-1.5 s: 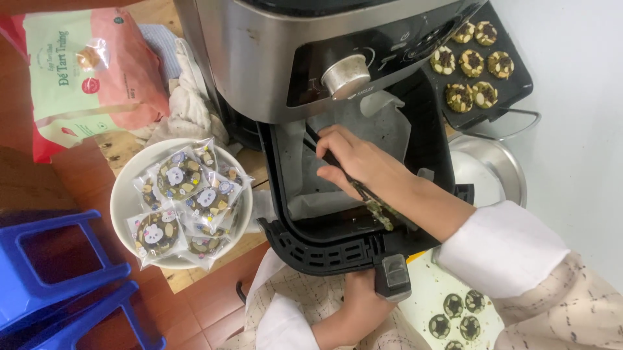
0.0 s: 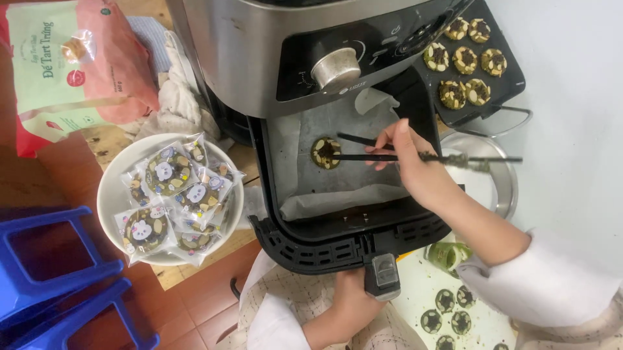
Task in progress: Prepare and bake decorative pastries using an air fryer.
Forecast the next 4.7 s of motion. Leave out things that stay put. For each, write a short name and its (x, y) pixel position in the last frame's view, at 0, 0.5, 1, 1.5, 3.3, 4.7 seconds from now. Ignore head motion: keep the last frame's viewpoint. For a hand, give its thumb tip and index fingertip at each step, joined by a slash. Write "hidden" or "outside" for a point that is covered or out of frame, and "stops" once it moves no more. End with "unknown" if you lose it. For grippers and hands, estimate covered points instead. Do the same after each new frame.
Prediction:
black chopsticks: (424, 156) (412, 154) (397, 161) (402, 161) outside (532, 305)
green almond-topped pastry: (325, 153) (303, 185) (300, 195) (304, 193) hidden hidden
black air fryer basket: (346, 190) (342, 193) (350, 194) (350, 198) (316, 167) (335, 187)
left hand: (392, 284)/(388, 266) (392, 288)/(387, 270) (396, 294)/(385, 275) (394, 294)/(387, 276) (353, 265)/(340, 261) (383, 239)/(376, 243)
right hand: (403, 125)/(380, 150) (405, 118)/(373, 159) (395, 123)/(365, 169) (390, 129)/(367, 170) outside (533, 303)/(527, 298)

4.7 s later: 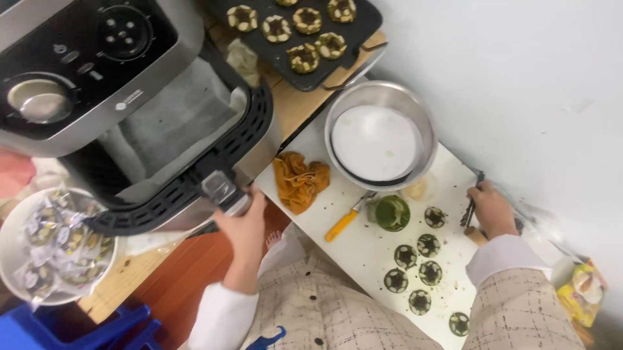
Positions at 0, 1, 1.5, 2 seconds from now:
black chopsticks: (473, 201) (476, 180) (481, 167) (452, 158)
black air fryer basket: (175, 151) (180, 124) (180, 137) (173, 150)
left hand: (257, 187)/(251, 194) (231, 164)/(223, 170) (237, 178)/(221, 179) (254, 186)/(250, 193)
right hand: (474, 199)/(469, 195) (460, 176)/(472, 176) (478, 160)/(479, 156) (344, 198)/(337, 194)

